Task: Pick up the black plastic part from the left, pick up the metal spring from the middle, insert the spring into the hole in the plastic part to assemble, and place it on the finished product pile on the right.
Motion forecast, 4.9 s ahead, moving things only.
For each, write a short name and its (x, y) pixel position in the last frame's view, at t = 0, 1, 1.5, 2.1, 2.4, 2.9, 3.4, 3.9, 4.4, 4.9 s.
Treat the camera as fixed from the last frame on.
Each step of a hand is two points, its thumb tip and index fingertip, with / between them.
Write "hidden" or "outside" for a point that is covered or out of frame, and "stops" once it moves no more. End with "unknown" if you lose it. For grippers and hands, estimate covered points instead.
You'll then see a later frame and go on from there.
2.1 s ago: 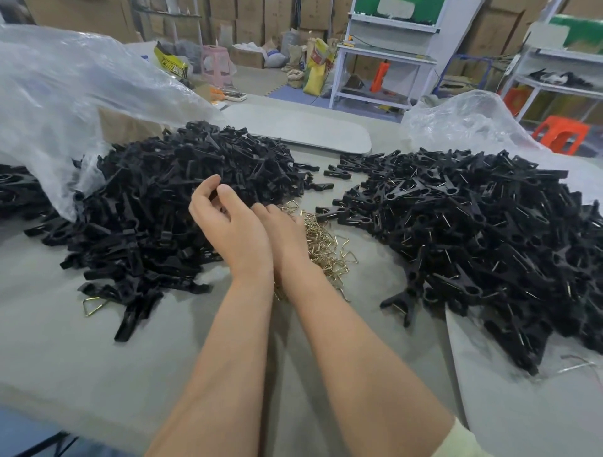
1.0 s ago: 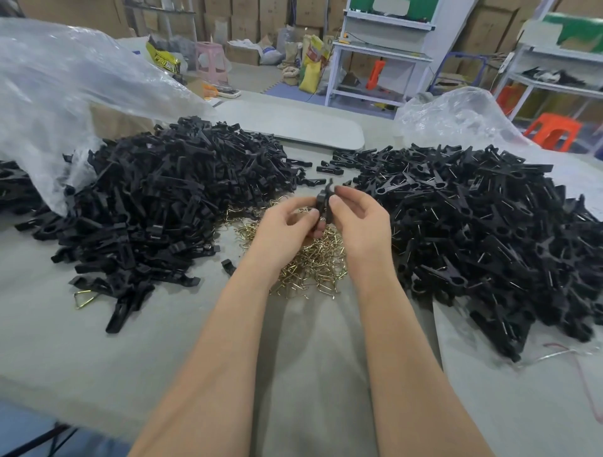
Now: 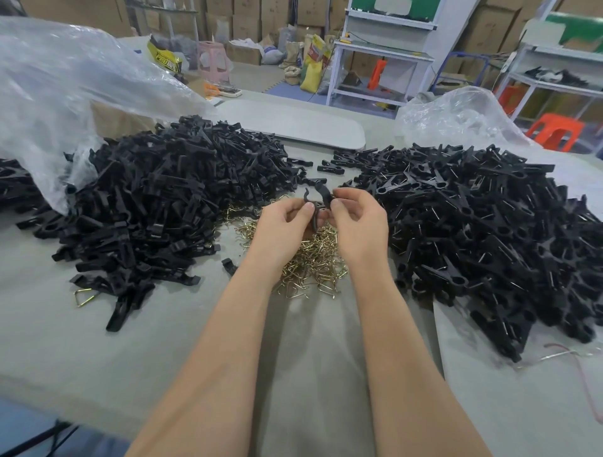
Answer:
black plastic clip half: (311, 207) (309, 197) (308, 198) (235, 172) (240, 170) (274, 184) (310, 188) (321, 204) (332, 217) (340, 211)
black plastic clip half: (324, 195) (321, 199) (315, 210) (238, 174) (243, 172) (277, 186) (315, 190) (325, 212) (339, 223) (349, 217)
brass wire spring: hidden hidden hidden hidden hidden (306, 224) (340, 195) (337, 197) (342, 213) (346, 208)
left hand: (310, 206)/(323, 208) (309, 201)/(316, 195) (317, 195)/(318, 187) (225, 169)/(238, 171) (232, 171)/(243, 174) (274, 181)/(281, 191) (308, 199)/(303, 196) (318, 216)/(318, 201) (335, 232)/(339, 218) (350, 223)/(352, 201)
right hand: (336, 203)/(330, 193) (325, 205)/(322, 193) (318, 204)/(308, 196) (290, 223)/(279, 214) (270, 202)/(269, 174) (310, 227)/(305, 225) (344, 195)/(340, 197) (337, 194)/(337, 202) (340, 203)/(338, 216) (346, 194)/(320, 227)

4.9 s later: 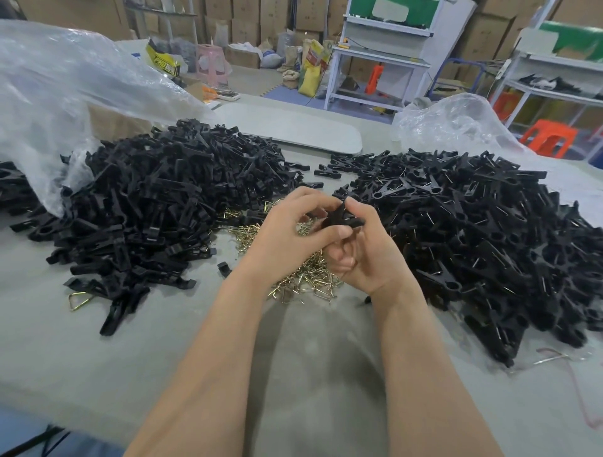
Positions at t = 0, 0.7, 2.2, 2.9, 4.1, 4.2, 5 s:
black plastic clip half: (336, 216) (457, 149) hidden hidden hidden hidden hidden
black plastic clip half: (345, 221) (461, 152) hidden hidden hidden hidden hidden
black plastic clip half: hidden (241, 185) (307, 204) (307, 208) (297, 200) (279, 182) (270, 191)
black plastic clip half: hidden (274, 219) (328, 197) (328, 214) (315, 206) (284, 187) (273, 194)
left hand: (346, 228)/(348, 206) (255, 180)/(246, 165) (303, 206)/(314, 197) (307, 206)/(312, 197) (301, 195)/(302, 192) (269, 185)/(273, 185) (268, 184)/(275, 188)
right hand: (342, 199)/(316, 232) (425, 163)/(393, 179) (319, 208)/(326, 195) (330, 209)/(328, 200) (325, 214)/(333, 208) (308, 237)/(320, 224) (310, 216)/(305, 210)

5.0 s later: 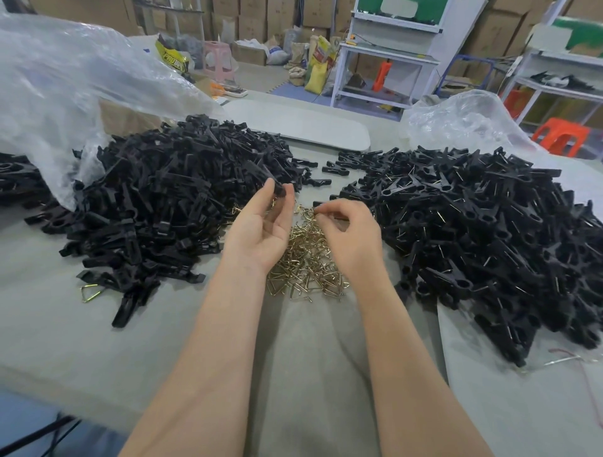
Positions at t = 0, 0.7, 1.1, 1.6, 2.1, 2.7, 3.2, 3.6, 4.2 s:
black plastic clip half: (279, 187) (301, 193) (309, 197) (322, 208) (323, 210) (329, 218) (330, 221) (342, 225) (347, 221)
black plastic clip half: (282, 189) (306, 201) (314, 208) (324, 218) (324, 220) (331, 227) (331, 230) (347, 235) (352, 227)
brass wire spring: (312, 214) (341, 203) (341, 203) (345, 212) (345, 206) (343, 220) (343, 222) (349, 226) hidden
left hand: (277, 180)/(284, 184) (308, 205)/(302, 195) (309, 211)/(307, 199) (314, 219)/(317, 204) (315, 220)/(319, 206) (320, 226)/(326, 210) (324, 229)/(328, 213) (339, 239)/(343, 226) (353, 232)/(356, 204)
right hand: (318, 212)/(314, 206) (339, 209)/(345, 204) (339, 207)/(333, 205) (355, 203)/(353, 202) (355, 204)/(354, 202) (348, 212)/(346, 218) (349, 215)/(348, 222) (346, 217)/(349, 224) (346, 207)/(324, 229)

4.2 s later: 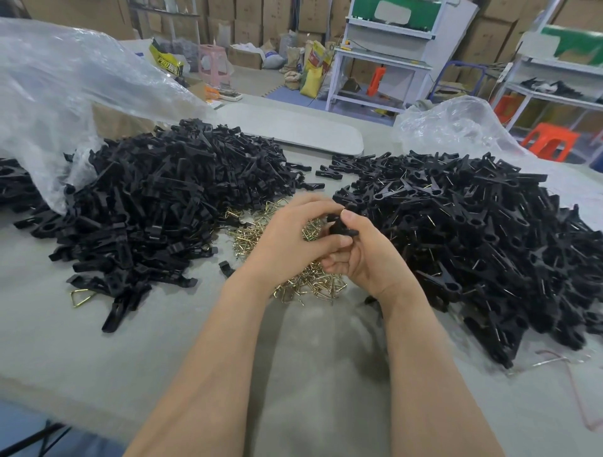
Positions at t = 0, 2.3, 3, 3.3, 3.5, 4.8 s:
black plastic clip half: hidden (205, 158) (309, 210) (315, 213) (313, 212) (268, 194)
black plastic clip half: hidden hidden (325, 215) (322, 212) (322, 211) (271, 196)
left hand: (345, 236)/(348, 209) (216, 158)/(211, 159) (308, 217)/(318, 202) (313, 221)/(326, 205) (313, 220)/(325, 205) (268, 189)/(273, 196)
right hand: (337, 212)/(316, 233) (230, 232)/(227, 226) (324, 217)/(316, 201) (324, 218)/(323, 198) (325, 219)/(323, 205) (306, 220)/(301, 212)

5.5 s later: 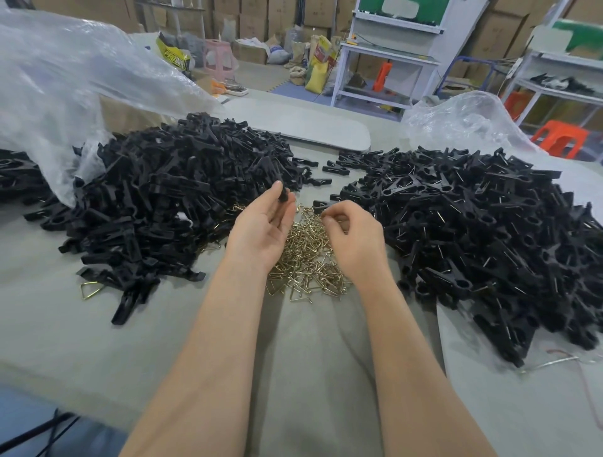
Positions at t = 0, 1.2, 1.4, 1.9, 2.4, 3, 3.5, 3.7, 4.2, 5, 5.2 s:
black plastic clip half: (284, 192) (285, 196) (298, 189) (333, 213) (335, 214) (334, 219) (350, 217) (346, 220) (413, 179) hidden hidden
black plastic clip half: (285, 195) (287, 199) (304, 196) (336, 221) (338, 224) (339, 228) (355, 226) (351, 226) (415, 184) hidden hidden
brass wire spring: (318, 217) (320, 210) (337, 204) (344, 209) (347, 215) (343, 219) (359, 220) hidden hidden hidden hidden
black plastic clip half: hidden hidden hidden hidden hidden hidden hidden hidden hidden (239, 186) (272, 190)
black plastic clip half: hidden hidden hidden hidden hidden hidden hidden hidden hidden (280, 230) (311, 211)
left hand: (285, 186)/(286, 188) (286, 189)/(287, 189) (299, 203)/(295, 193) (322, 222)/(325, 204) (327, 224)/(330, 209) (331, 231)/(336, 218) (352, 235)/(359, 211) (351, 235)/(362, 206) (325, 194)/(309, 165) (245, 174)/(241, 155) (281, 183)/(288, 173)
right hand: (327, 216)/(321, 211) (325, 210)/(322, 209) (343, 213)/(341, 205) (349, 206)/(350, 212) (351, 208)/(352, 217) (344, 216)/(347, 222) (360, 206)/(326, 218) (354, 214)/(329, 217) (420, 163)/(389, 176) (266, 226)/(260, 224) (317, 196)/(313, 214)

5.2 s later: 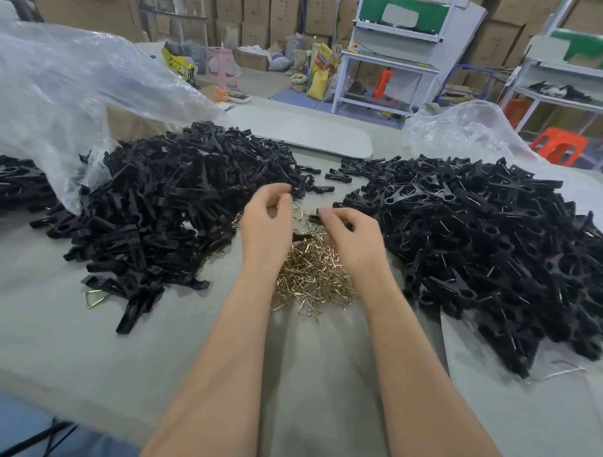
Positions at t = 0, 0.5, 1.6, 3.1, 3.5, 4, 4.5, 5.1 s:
black plastic clip half: (277, 199) (259, 201) (303, 202) (321, 207) (327, 207) (325, 206) (273, 192) (287, 197)
black plastic clip half: (316, 220) (293, 238) (334, 211) (332, 207) (336, 207) (338, 220) (276, 195) (290, 199)
brass wire spring: hidden hidden hidden hidden hidden hidden (303, 238) (317, 231)
left hand: (286, 192)/(293, 182) (268, 192)/(274, 181) (295, 202)/(293, 197) (321, 211)/(319, 197) (325, 212)/(323, 200) (335, 204)/(336, 198) (275, 190)/(280, 192) (288, 192)/(289, 194)
right hand: (321, 205)/(317, 223) (300, 223)/(298, 214) (341, 210)/(341, 203) (331, 215)/(332, 205) (338, 216)/(337, 205) (340, 211)/(337, 203) (306, 237)/(303, 237) (318, 229)/(317, 230)

